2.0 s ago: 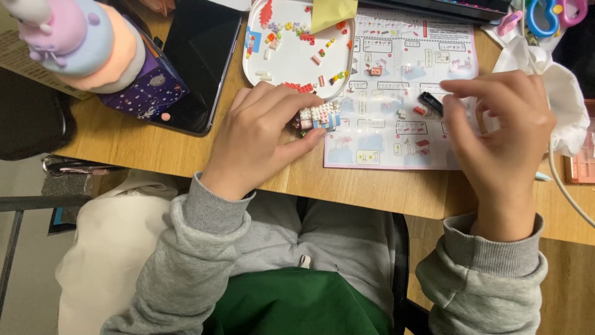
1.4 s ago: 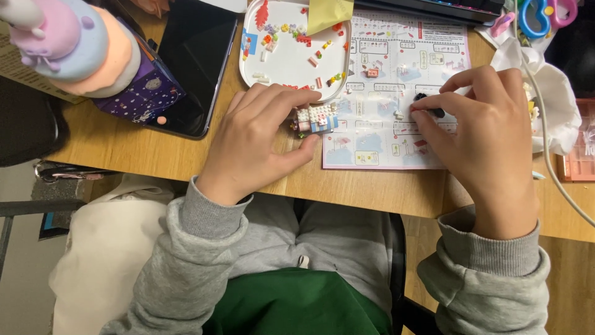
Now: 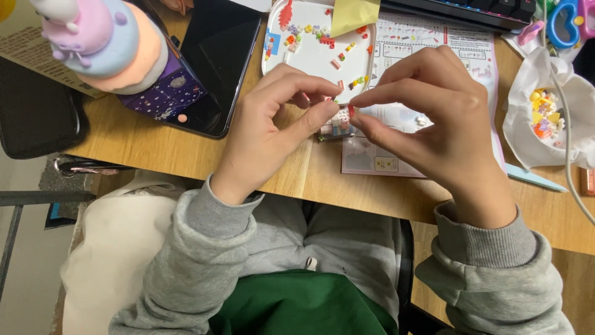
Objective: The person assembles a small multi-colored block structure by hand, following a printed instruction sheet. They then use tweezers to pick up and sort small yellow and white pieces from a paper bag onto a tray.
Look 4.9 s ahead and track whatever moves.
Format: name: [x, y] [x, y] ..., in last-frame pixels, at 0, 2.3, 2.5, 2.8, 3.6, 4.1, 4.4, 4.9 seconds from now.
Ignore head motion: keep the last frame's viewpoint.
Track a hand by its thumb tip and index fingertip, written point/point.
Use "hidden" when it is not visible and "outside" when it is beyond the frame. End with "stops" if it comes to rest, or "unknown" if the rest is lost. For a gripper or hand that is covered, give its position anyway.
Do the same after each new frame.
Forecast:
small red brick: [351, 111] hidden hidden hidden [349, 120] [346, 122] [345, 120] hidden
left hand: [335, 108]/[338, 97] [310, 92]/[318, 88] [311, 92]/[320, 89] [311, 94]/[320, 91] [332, 123]/[335, 102] [332, 126]/[338, 107] stops

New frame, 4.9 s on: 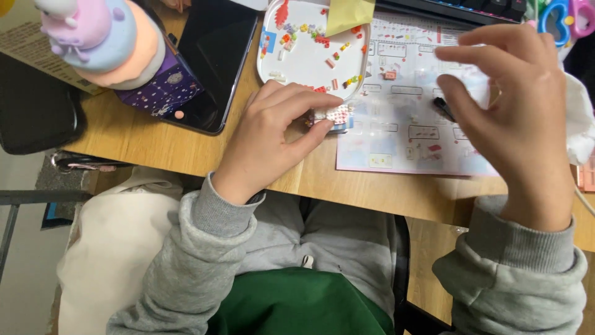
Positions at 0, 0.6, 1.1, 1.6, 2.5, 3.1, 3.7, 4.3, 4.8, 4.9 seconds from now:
small pink and red brick piece: [390, 74] [388, 76] [418, 71] [420, 73] [354, 117] [344, 114] stops
left hand: [328, 123]/[337, 106] [331, 123]/[344, 119] [329, 120]/[332, 104] [335, 125]/[341, 114] [339, 121]/[336, 102] [337, 126]/[335, 103] [338, 125]/[340, 108] [337, 127]/[333, 111] [337, 126]/[335, 112] [338, 127]/[337, 106]
right hand: [443, 77]/[436, 58] [396, 80]/[393, 72] [420, 71]/[425, 72] [419, 73]/[424, 63] [361, 118]/[362, 110] [354, 117]/[347, 115] [352, 120]/[348, 109] stops

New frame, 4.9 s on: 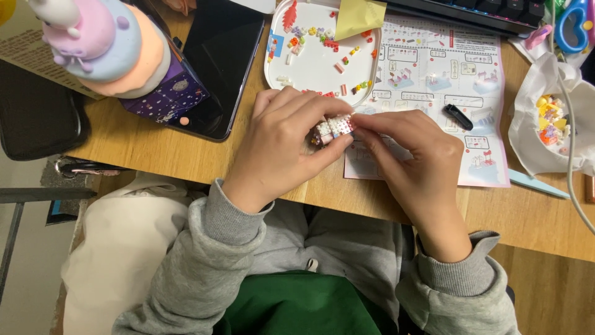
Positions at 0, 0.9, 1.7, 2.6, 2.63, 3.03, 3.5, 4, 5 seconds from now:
tiny white brick: hidden hidden hidden [429, 127] [429, 127] [425, 126] [422, 132] [428, 107] [403, 79]
right hand: [359, 130]/[357, 118] [397, 138]/[355, 119] [461, 106]/[450, 73] [441, 135]/[438, 122] [440, 135]/[438, 122] [433, 129]/[435, 121] [432, 134]/[433, 131] [432, 105]/[436, 108] [412, 83]/[415, 83]

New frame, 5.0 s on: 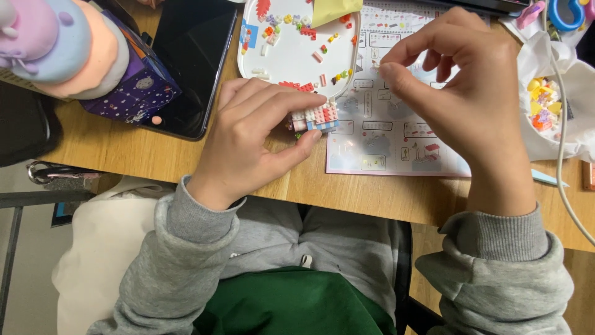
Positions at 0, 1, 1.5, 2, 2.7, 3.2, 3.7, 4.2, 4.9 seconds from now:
multi-colored block structure: [315, 118] [329, 127] stops
tiny white brick: [379, 66] [341, 106] hidden hidden hidden hidden hidden hidden hidden
left hand: [319, 130]/[321, 106] [335, 108]/[333, 107] [332, 110]/[328, 112] [332, 114]/[330, 115] [335, 112]/[331, 115] [336, 112]/[332, 118] stops
right hand: [390, 70]/[392, 70] [344, 108]/[347, 105] [417, 47]/[411, 45] [470, 37]/[455, 30] [414, 67]/[397, 60] [385, 94]/[367, 87] [392, 82]/[371, 73] [416, 59]/[398, 51] [422, 57]/[406, 48]

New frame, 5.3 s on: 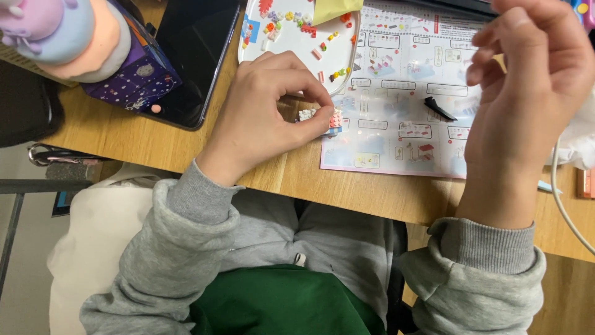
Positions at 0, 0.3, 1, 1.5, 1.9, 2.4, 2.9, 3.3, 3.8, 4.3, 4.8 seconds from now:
multi-colored block structure: [322, 122] [322, 122] [322, 122] [322, 122] [330, 123] stops
left hand: [329, 107]/[327, 113] [330, 107]/[328, 113] [331, 106]/[328, 113] [322, 117]/[330, 114] [316, 115]/[329, 109] [323, 119]/[335, 113] [324, 120]/[338, 112] [322, 116]/[339, 111] [320, 119]/[334, 109] [322, 129]/[339, 112] [314, 131]/[339, 116]
right hand: [506, 19]/[497, 15] [517, 21]/[509, 13] [503, 26]/[494, 16] [495, 28]/[483, 20] [488, 25]/[476, 19] [469, 35]/[454, 28] [349, 109]/[339, 96] [343, 113]/[331, 101] [347, 109]/[326, 83] [405, 69]/[405, 30] [516, 32]/[518, 15]

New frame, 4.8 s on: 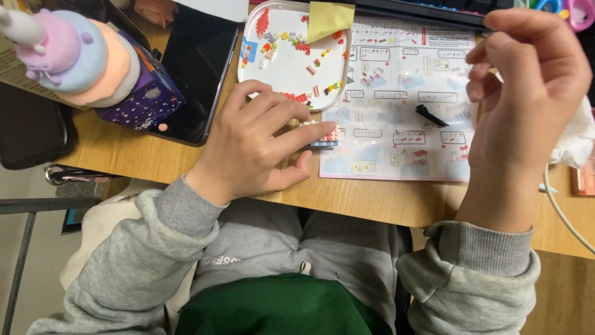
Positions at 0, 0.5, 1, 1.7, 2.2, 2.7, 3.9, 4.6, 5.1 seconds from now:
multi-colored block structure: [322, 136] [321, 139] [323, 141] [324, 142] [322, 140] [314, 136] [308, 129] stops
tiny white brick: hidden hidden hidden hidden [396, 123] [395, 90] [396, 56] [328, 104] [316, 117]
left hand: [307, 144]/[329, 129] [311, 138]/[326, 133] [312, 138]/[330, 133] [309, 139]/[331, 136] [312, 134]/[325, 134] [301, 131]/[309, 133] [315, 142]/[313, 118] [321, 142]/[317, 118] [314, 144]/[309, 123]
right hand: [489, 45]/[489, 30] [466, 51]/[458, 40] [383, 98]/[372, 87] [348, 133]/[338, 123] [408, 124]/[406, 119] [399, 95]/[398, 92] [400, 59]/[404, 58] [334, 104]/[338, 102] [319, 125]/[323, 117]

